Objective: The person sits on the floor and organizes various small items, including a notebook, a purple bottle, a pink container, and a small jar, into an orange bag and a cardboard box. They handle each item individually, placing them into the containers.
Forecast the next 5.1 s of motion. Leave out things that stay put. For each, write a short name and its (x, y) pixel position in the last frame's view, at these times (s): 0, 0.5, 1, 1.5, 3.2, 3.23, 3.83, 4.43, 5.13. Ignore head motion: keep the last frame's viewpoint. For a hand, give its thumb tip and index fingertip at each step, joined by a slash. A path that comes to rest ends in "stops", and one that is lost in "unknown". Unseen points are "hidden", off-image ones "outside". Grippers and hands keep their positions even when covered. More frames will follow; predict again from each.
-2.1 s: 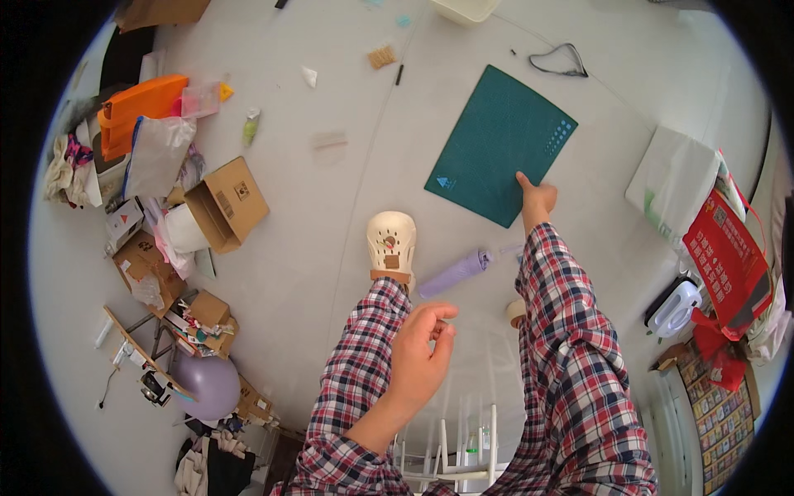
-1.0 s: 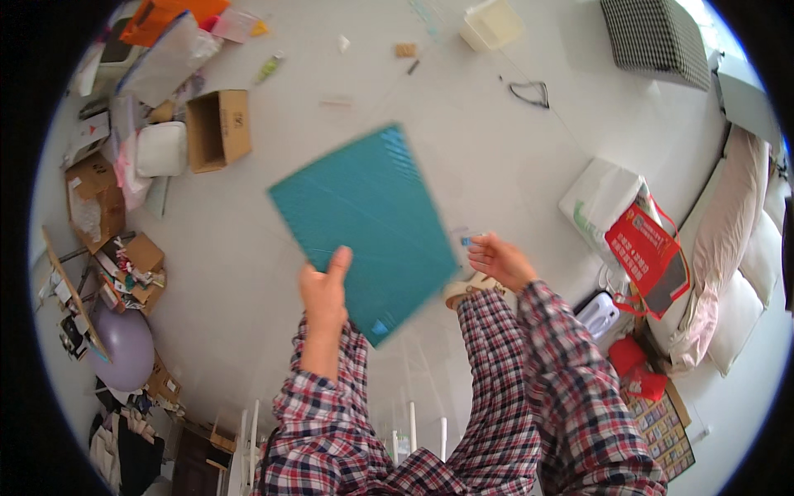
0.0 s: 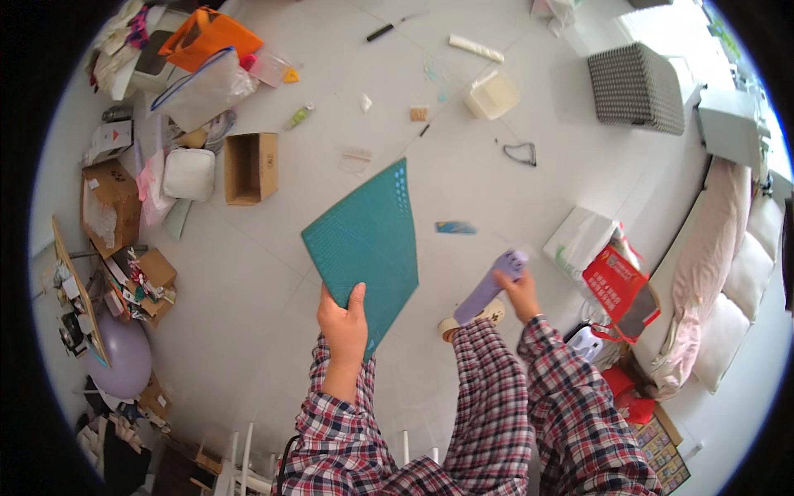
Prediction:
green cutting mat: (368, 252) (153, 348) (56, 305) hidden outside outside outside outside outside
folded purple umbrella: (489, 288) (387, 380) (92, 386) hidden outside outside outside outside outside
left hand: (362, 282)/(346, 274) (180, 347)/(108, 306) (176, 472)/(110, 382) unknown
right hand: (496, 273)/(501, 265) (473, 305)/(483, 237) unknown

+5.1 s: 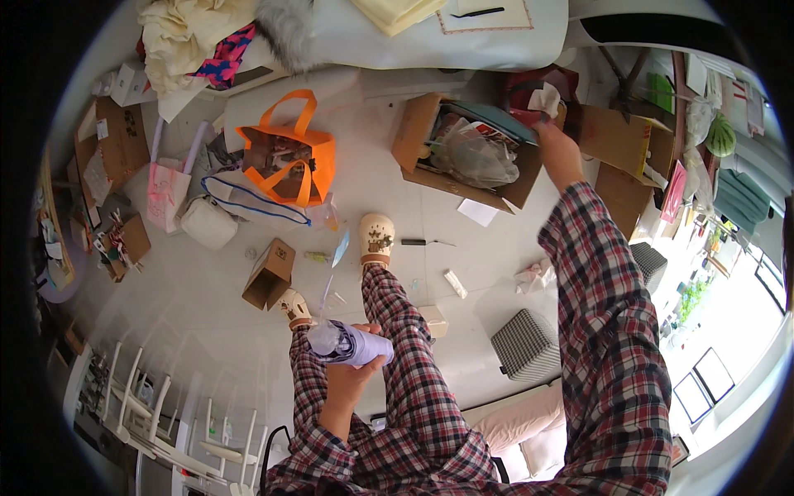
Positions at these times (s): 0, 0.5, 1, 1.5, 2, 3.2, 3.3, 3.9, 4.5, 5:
folded purple umbrella: (352, 345) (342, 342) (325, 348) (310, 366) (294, 404) (343, 443) (370, 442) (336, 404) (357, 394) (361, 380)
orange tote bag: (288, 161) (288, 161) (288, 161) (288, 176) (301, 221) (397, 418) (377, 417) (307, 397) (324, 343) (328, 336)
clear plastic box: (321, 215) (321, 215) (321, 215) (321, 215) (321, 215) (321, 215) (321, 215) (321, 215) (322, 214) (339, 241)
left hand: (386, 360)/(367, 331) (376, 354)/(356, 329) (356, 359)/(336, 337) (334, 377)/(319, 358) (309, 410)/(300, 391) (357, 450)/(351, 436) (377, 450)/(362, 432) (349, 415)/(334, 402) (372, 386)/(349, 382) (377, 378)/(351, 374)
right hand: (541, 138)/(537, 129) (518, 128)/(518, 126) (418, 125)/(417, 108) (332, 166)/(344, 169) (374, 200)/(367, 206) (452, 390)/(454, 387) (430, 393)/(431, 391) (341, 368)/(353, 365) (350, 203)/(331, 177) (361, 228)/(364, 208)

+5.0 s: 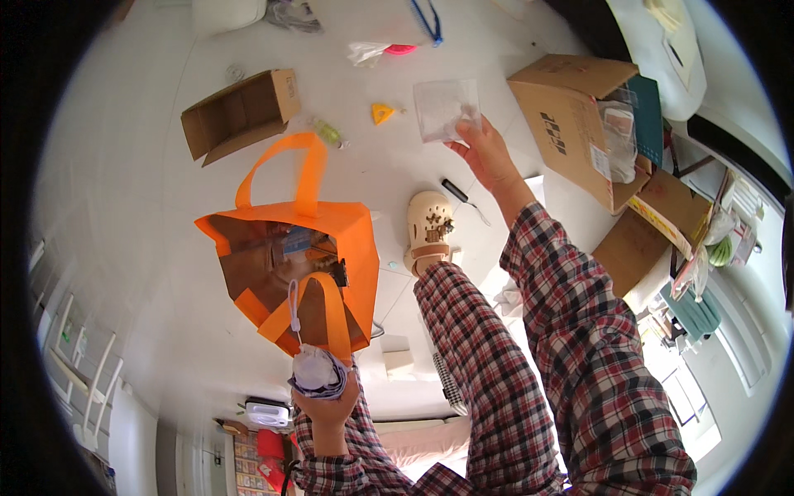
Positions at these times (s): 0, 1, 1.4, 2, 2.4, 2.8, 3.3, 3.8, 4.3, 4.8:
folded purple umbrella: (319, 373) (362, 371) (399, 369) (399, 375) (394, 377) (392, 376) (374, 376) (374, 372) (378, 375) (387, 372)
orange tote bag: (295, 273) (366, 269) (431, 254) (417, 277) (417, 264) (408, 265) (373, 265) (372, 260) (379, 258) (368, 260)
clear plastic box: (447, 110) (601, 196) (661, 239) (653, 221) (633, 187) (656, 128) (629, 106) (606, 99) (609, 86) (626, 95)
left hand: (353, 376)/(300, 357) (395, 378)/(371, 367) (423, 379)/(409, 370) (426, 386)/(407, 372) (423, 383)/(403, 372) (423, 384)/(401, 373) (407, 384)/(379, 373) (405, 382)/(377, 369) (407, 383)/(383, 372) (413, 384)/(385, 366)
right hand: (460, 123)/(455, 107) (571, 218)/(601, 217) (613, 253)/(652, 275) (608, 238)/(674, 244) (604, 213)/(667, 200) (632, 132)/(677, 142) (604, 117)/(651, 123) (591, 118)/(629, 106) (589, 99)/(629, 87) (546, 96)/(536, 81)

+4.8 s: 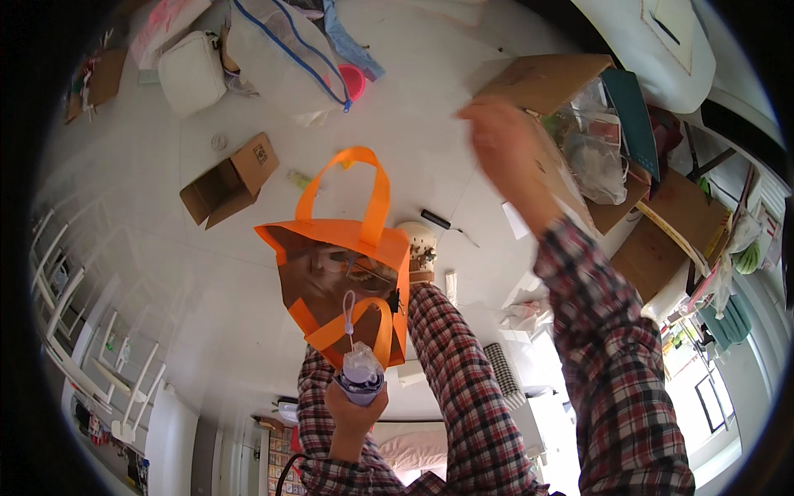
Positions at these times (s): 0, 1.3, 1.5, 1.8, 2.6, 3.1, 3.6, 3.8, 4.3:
folded purple umbrella: (361, 374) (327, 359) (334, 353) (341, 362) (343, 363) (353, 375) (347, 382) (347, 389) (324, 386)
orange tote bag: (340, 288) (336, 275) (345, 268) (351, 274) (348, 273) (357, 288) (325, 302) (316, 306) (287, 316)
pink perforated plastic cup: (351, 83) (446, 182) (457, 191) (461, 199) (562, 158) (541, 121) (580, 135) stops
translucent pouch with blue zipper: (288, 60) (288, 60) (288, 60) (288, 60) (288, 60) (288, 60) (288, 60) (302, 69) (281, 105)
left hand: (382, 387)/(359, 369) (355, 372)/(338, 361) (360, 368)/(344, 356) (369, 376)/(352, 363) (369, 378)/(350, 362) (375, 390)/(355, 377) (366, 391)/(349, 381) (365, 394)/(345, 386) (347, 395)/(324, 387)
right hand: (484, 128)/(470, 117) (438, 237)/(438, 219) (465, 216)/(466, 212) (487, 217)/(475, 205) (556, 193)/(564, 193) (549, 149)/(551, 135) (392, 147)/(390, 138) (384, 131)/(391, 110) (413, 115)/(401, 114)

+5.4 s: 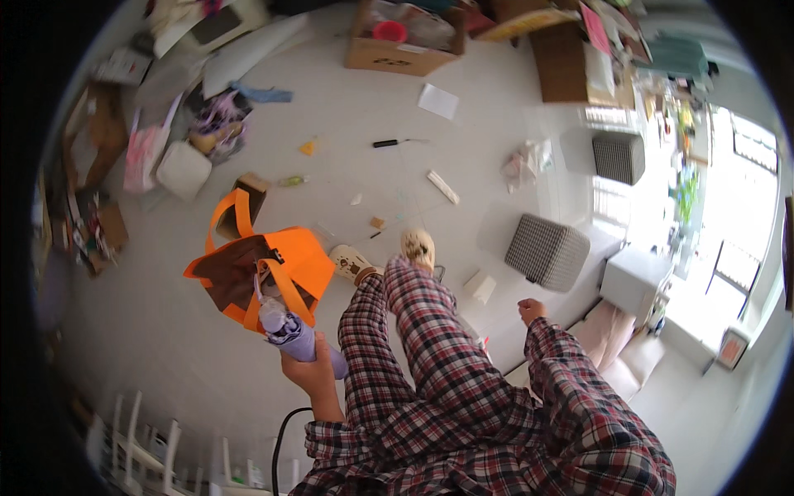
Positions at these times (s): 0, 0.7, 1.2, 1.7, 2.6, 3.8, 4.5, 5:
folded purple umbrella: (298, 337) (287, 376) (258, 429) (247, 398) (249, 393) (421, 318) (467, 305) (490, 273)
orange tote bag: (263, 275) (266, 299) (215, 379) (211, 355) (201, 329) (422, 232) (477, 220) (463, 198)
small clear jar: (191, 213) (191, 213) (191, 213) (217, 204) (324, 178) hidden hidden hidden
left hand: (320, 335)/(301, 330) (293, 365)/(278, 358) (256, 421)/(248, 419) (248, 385)/(246, 388) (257, 379)/(248, 377) (435, 309)/(415, 305) (482, 301)/(466, 294) (494, 257)/(472, 259)
right hand: (519, 306)/(519, 302) (471, 296)/(471, 292) (315, 240)/(305, 238) (255, 229)/(263, 219) (352, 161)/(340, 168) (515, 325)/(513, 326) (496, 328)/(494, 327) (544, 229)/(542, 231)

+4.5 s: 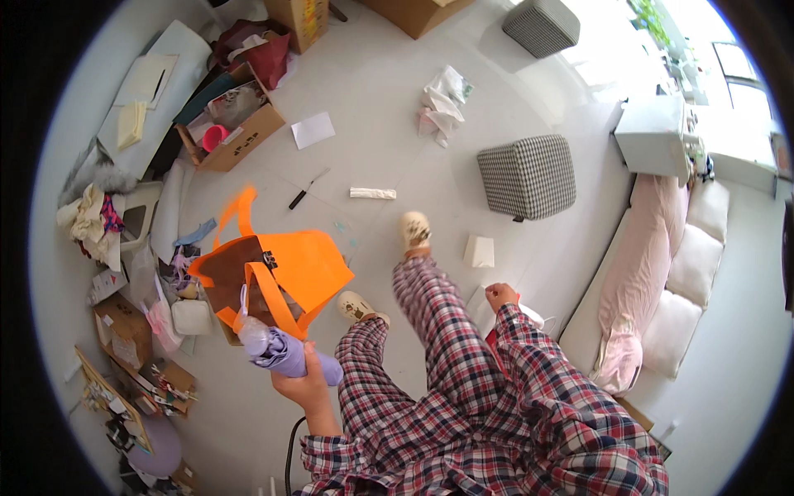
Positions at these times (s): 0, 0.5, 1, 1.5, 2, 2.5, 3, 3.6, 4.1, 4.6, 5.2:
folded purple umbrella: (289, 353) (334, 301) (373, 266) (367, 262) (374, 271) (382, 294) (375, 286) (376, 300) (384, 324) (422, 357) (478, 389)
orange tote bag: (269, 279) (291, 242) (342, 222) (328, 238) (354, 234) (367, 256) (342, 253) (329, 266) (345, 284) (389, 333) (455, 359)
small pink plush toy: (427, 120) (427, 120) (427, 120) (431, 126) (394, 115) (378, 111) (257, 129) (235, 142) (253, 161) (269, 176) (269, 176)
left hand: (307, 343)/(293, 341) (331, 284)/(320, 292) (377, 250)/(362, 261) (378, 246)/(361, 256) (374, 260)/(368, 268) (379, 278)/(372, 285) (382, 269)/(373, 281) (386, 274)/(370, 301) (383, 309)/(381, 319) (408, 363)/(408, 368) (470, 391)/(467, 398)
right hand: (486, 294)/(486, 293) (494, 159)/(495, 161) (448, 117)/(443, 115) (437, 123)/(437, 114) (399, 124)/(392, 110) (376, 98)/(369, 98) (249, 114)/(252, 101) (218, 127)/(213, 117) (251, 137)/(241, 128) (389, 147)/(385, 142) (399, 157)/(388, 158)

